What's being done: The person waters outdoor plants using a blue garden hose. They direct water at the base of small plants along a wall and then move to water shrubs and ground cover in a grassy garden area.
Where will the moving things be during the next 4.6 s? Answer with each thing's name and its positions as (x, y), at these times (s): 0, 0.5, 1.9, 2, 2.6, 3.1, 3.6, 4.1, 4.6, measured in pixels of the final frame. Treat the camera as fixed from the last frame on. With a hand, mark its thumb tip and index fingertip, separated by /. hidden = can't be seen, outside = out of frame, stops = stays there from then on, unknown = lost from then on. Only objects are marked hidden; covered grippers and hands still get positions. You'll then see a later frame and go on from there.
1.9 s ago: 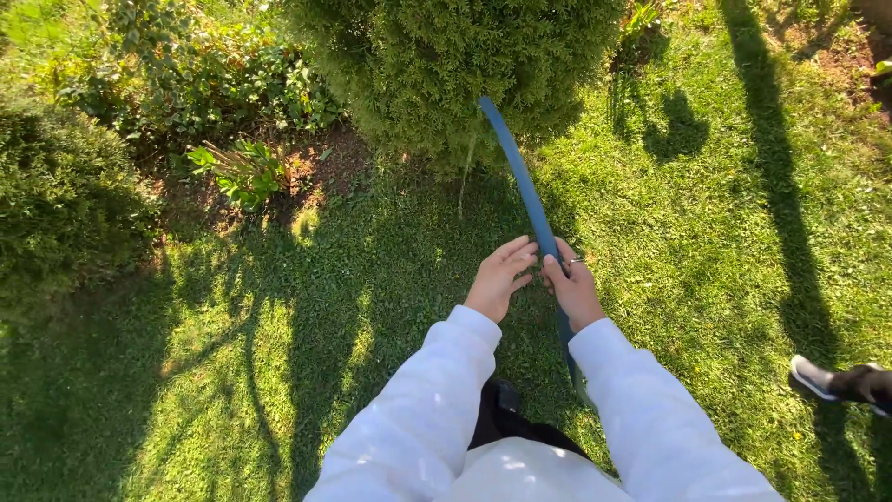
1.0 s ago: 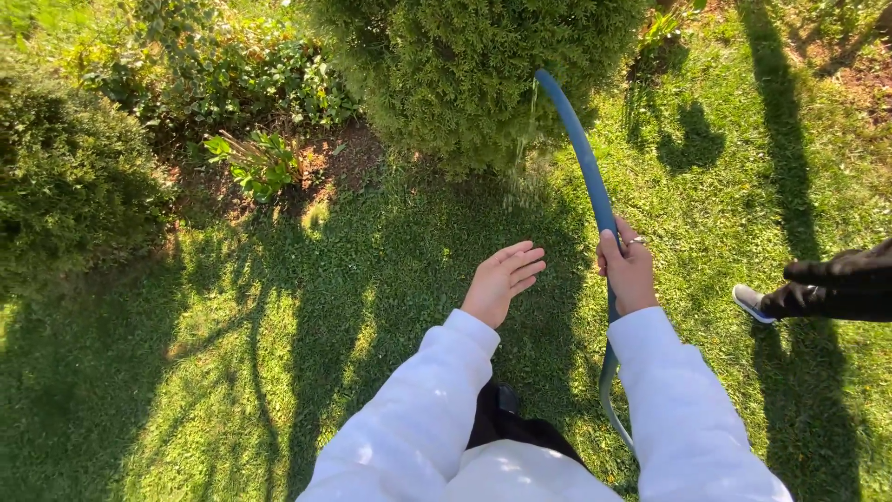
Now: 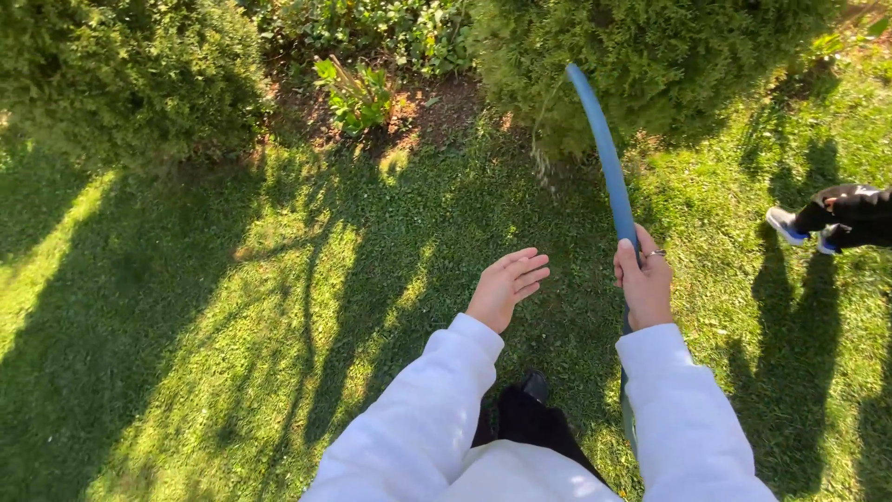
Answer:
blue garden hose: (620, 205) (550, 214) (427, 152) (427, 146) (416, 77) outside outside (328, 40) (342, 63)
left hand: (527, 259)/(537, 252) (460, 275)/(473, 268) (435, 165)/(454, 180) (436, 163)/(458, 175) (425, 98)/(446, 113) outside outside/(334, 4) (330, 44)/(347, 64) (304, 65)/(321, 72)
right hand: (624, 243)/(631, 230) (555, 249)/(565, 236) (449, 198)/(456, 188) (444, 190)/(454, 177) (418, 113)/(434, 106) outside (316, 10)/(329, 2) (330, 68)/(339, 62) (342, 86)/(352, 84)

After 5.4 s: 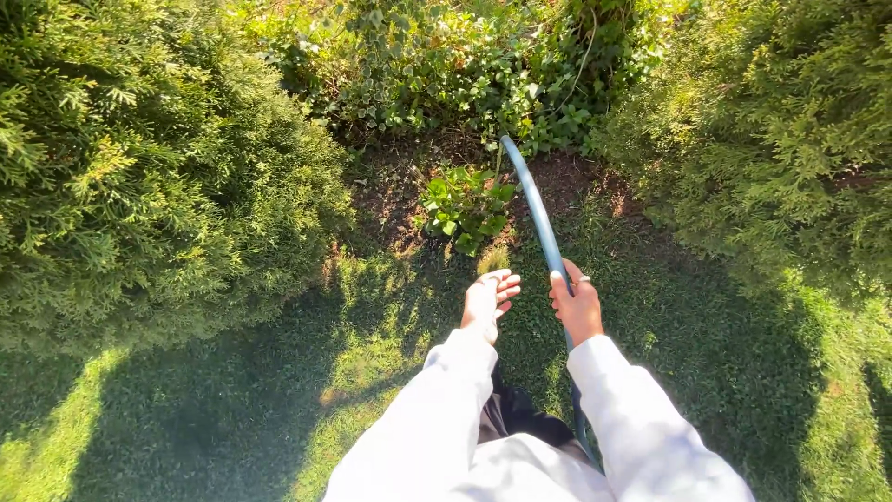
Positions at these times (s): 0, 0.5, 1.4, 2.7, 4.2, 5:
blue garden hose: (546, 234) (552, 231) (583, 235) (550, 260) (481, 244) (501, 245)
left hand: (499, 275)/(507, 271) (536, 261)/(540, 250) (584, 269)/(579, 261) (560, 274)/(542, 261) (490, 263)/(480, 245) (504, 262)/(494, 245)
right hand: (553, 276)/(560, 264) (553, 272)/(564, 252) (586, 278)/(594, 258) (570, 315)/(571, 288) (488, 294)/(497, 272) (509, 294)/(518, 273)

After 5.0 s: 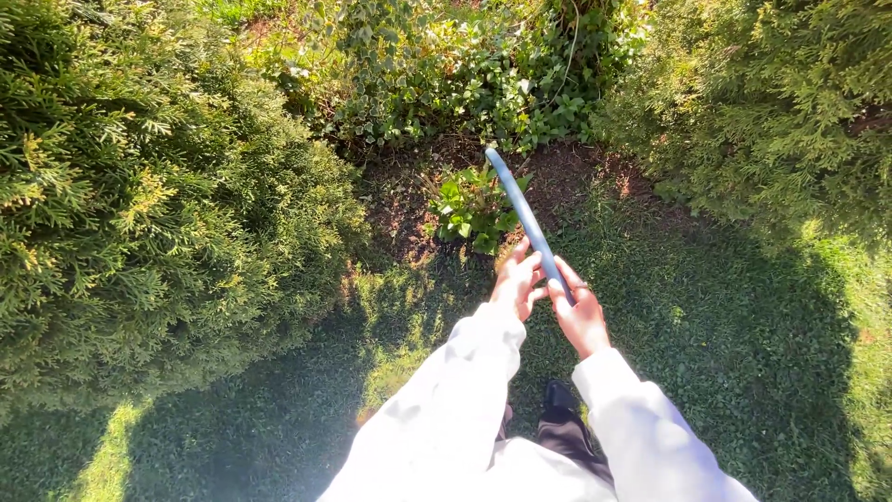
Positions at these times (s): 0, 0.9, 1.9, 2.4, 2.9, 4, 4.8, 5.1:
blue garden hose: (535, 234) (548, 240) (545, 240) (561, 226) (582, 227) (566, 249) (600, 240) (592, 242)
left hand: (543, 250)/(527, 236) (555, 261)/(540, 246) (554, 260)/(539, 249) (576, 260)/(567, 249) (601, 271)/(596, 260) (586, 284)/(576, 273) (615, 286)/(606, 275) (614, 293)/(607, 280)
right hand: (552, 282)/(556, 260) (568, 285)/(567, 263) (568, 276)/(564, 254) (579, 264)/(576, 243) (598, 262)/(599, 241) (590, 283)/(586, 264) (613, 273)/(614, 253) (608, 279)/(608, 258)

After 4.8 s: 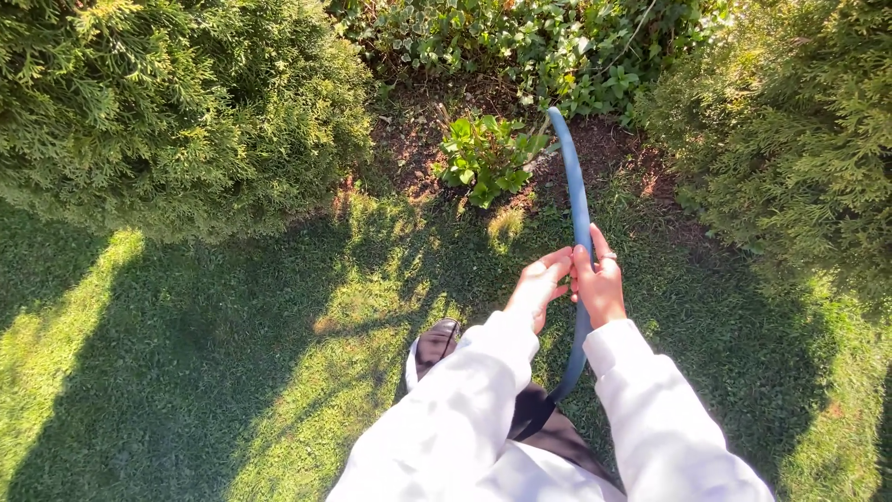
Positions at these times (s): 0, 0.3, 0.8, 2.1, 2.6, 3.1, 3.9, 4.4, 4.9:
blue garden hose: (580, 212) (571, 213) (593, 213) (668, 192) (686, 187) (696, 201) (686, 183) (652, 172) (659, 182)
left hand: (573, 260)/(572, 249) (571, 267)/(572, 255) (578, 271)/(582, 257) (585, 230)/(592, 224) (621, 195)/(626, 194) (668, 187)/(667, 192) (682, 184)/(678, 192) (650, 212)/(654, 215) (662, 222)/(665, 229)
right hand: (579, 249)/(590, 231) (573, 254)/(583, 235) (587, 255)/(601, 233) (659, 230)/(668, 225) (672, 222)/(681, 221) (681, 235)/(691, 237) (671, 220)/(681, 220) (646, 218)/(652, 214) (645, 227)/(651, 222)

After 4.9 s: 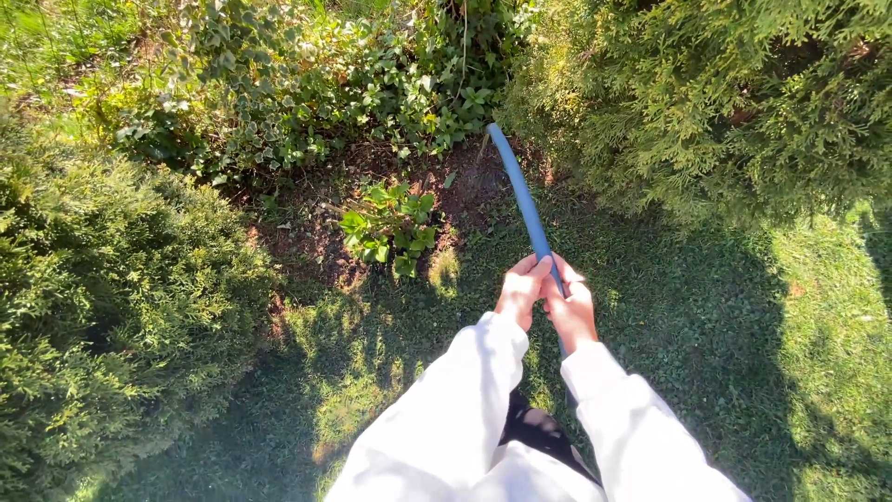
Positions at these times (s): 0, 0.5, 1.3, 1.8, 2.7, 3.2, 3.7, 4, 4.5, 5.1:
blue garden hose: (534, 224) (543, 248) (491, 289) (444, 313) (390, 351) (378, 369) (354, 375) (333, 398) (313, 394) (323, 385)
left hand: (554, 260)/(561, 261) (562, 282)/(569, 287) (514, 316)/(527, 329) (471, 340)/(483, 349) (423, 375)/(436, 388) (408, 414)/(418, 428) (382, 415)/(391, 410) (354, 443)/(370, 472) (335, 421)/(344, 406) (347, 421)/(353, 403)
right hand: (541, 274)/(546, 260) (548, 301)/(552, 283) (511, 339)/(510, 315) (467, 364)/(465, 339) (419, 401)/(417, 374) (410, 405)/(409, 376) (390, 410)/(393, 382) (379, 421)/(381, 393) (338, 426)/(336, 396) (351, 413)/(350, 384)

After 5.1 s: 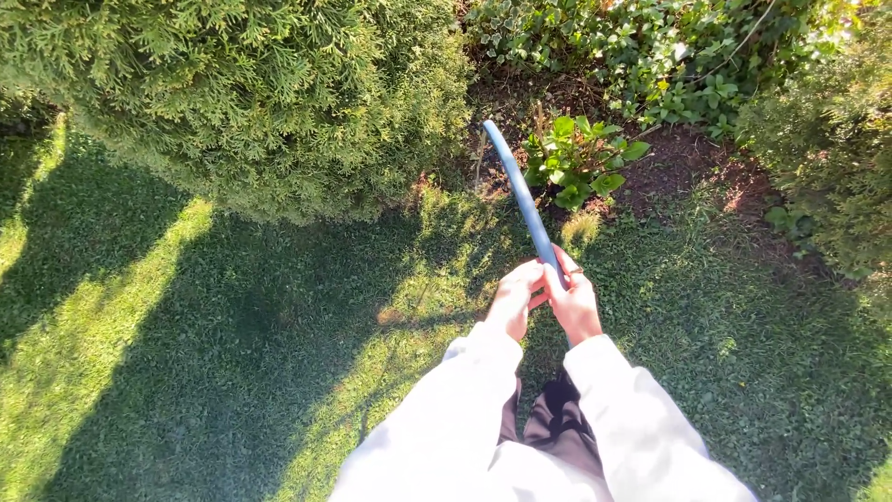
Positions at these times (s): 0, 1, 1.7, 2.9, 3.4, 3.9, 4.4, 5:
blue garden hose: (535, 227) (563, 221) (578, 219) (644, 213) (688, 210) (719, 212) (762, 227) (860, 258)
left hand: (545, 267)/(551, 258) (567, 254)/(570, 247) (571, 253)/(574, 248) (589, 268)/(597, 260) (617, 273)/(622, 258) (678, 268)/(674, 260) (737, 273)/(733, 266) (801, 286)/(800, 285)
right hand: (546, 265)/(553, 242) (571, 258)/(576, 240) (584, 255)/(592, 240) (641, 255)/(650, 239) (685, 250)/(690, 237) (718, 252)/(720, 241) (755, 266)/(746, 263) (836, 298)/(835, 296)

